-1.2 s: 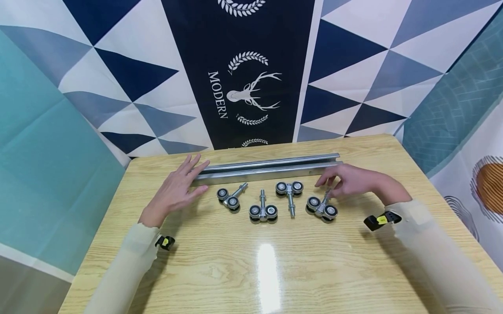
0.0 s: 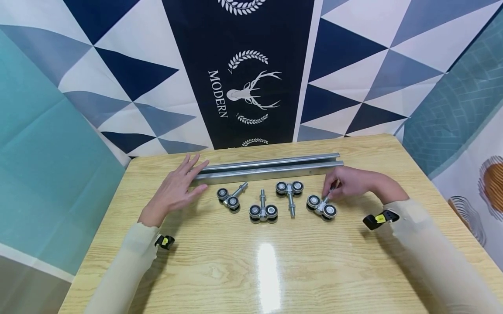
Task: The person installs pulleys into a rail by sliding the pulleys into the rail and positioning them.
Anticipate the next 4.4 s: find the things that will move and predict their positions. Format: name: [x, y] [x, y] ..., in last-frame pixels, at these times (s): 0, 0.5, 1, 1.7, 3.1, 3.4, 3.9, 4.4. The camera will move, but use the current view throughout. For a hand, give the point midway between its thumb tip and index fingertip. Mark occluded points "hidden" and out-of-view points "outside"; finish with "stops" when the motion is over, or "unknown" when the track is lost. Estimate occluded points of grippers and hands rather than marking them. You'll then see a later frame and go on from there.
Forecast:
metal four-wheel pulley with bolt: [322, 205] [324, 195] [323, 187] [326, 182] stops
right hand: [335, 198] [338, 188] [339, 180] [335, 178] [331, 181] stops

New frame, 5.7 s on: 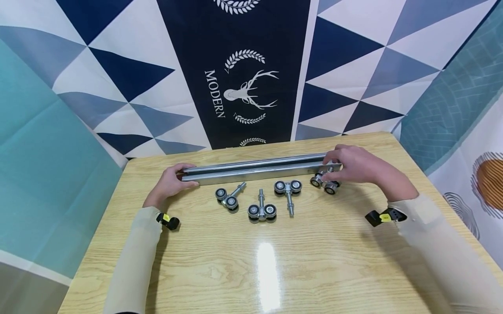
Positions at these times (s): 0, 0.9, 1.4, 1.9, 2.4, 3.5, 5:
metal four-wheel pulley with bolt: [325, 181] [325, 182] [325, 181] [326, 182] [328, 178] [334, 166] [353, 152]
right hand: [331, 174] [332, 174] [333, 174] [332, 174] [337, 171] [344, 160] [365, 144]

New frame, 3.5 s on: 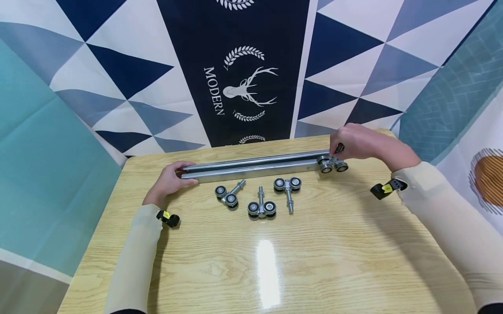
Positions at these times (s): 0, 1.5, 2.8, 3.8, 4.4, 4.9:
metal four-wheel pulley with bolt: [333, 163] [352, 150] [350, 158] [346, 158] [340, 158] [332, 157]
right hand: [343, 157] [364, 141] [360, 150] [353, 151] [345, 152] [338, 152]

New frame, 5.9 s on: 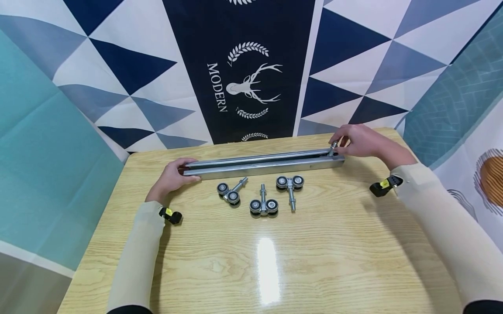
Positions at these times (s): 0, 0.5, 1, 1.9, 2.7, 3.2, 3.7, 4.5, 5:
metal four-wheel pulley with bolt: [332, 152] [332, 151] [332, 152] [317, 154] [297, 155] [286, 156] [275, 157] [257, 158] [250, 159]
right hand: [342, 148] [340, 147] [340, 146] [324, 148] [302, 150] [291, 151] [280, 153] [261, 154] [254, 155]

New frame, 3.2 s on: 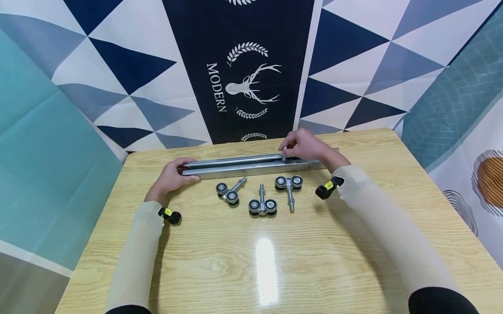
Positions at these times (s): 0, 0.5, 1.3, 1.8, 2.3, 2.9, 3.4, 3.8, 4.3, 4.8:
metal four-wheel pulley with bolt: [284, 156] [274, 157] [256, 158] [249, 159] [239, 160] [226, 161] [219, 162] [219, 161] [218, 161] [211, 162]
right hand: [290, 151] [279, 153] [260, 154] [253, 155] [242, 156] [229, 158] [222, 159] [223, 157] [222, 158] [216, 159]

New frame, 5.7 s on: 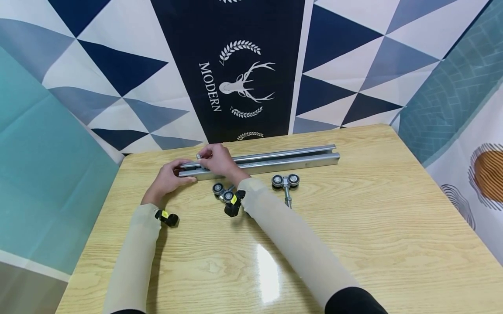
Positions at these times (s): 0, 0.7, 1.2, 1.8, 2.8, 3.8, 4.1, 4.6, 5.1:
right hand: [206, 159] [206, 157] [204, 157] [201, 157] [223, 150] [260, 131] [267, 129] [270, 120] [274, 120]

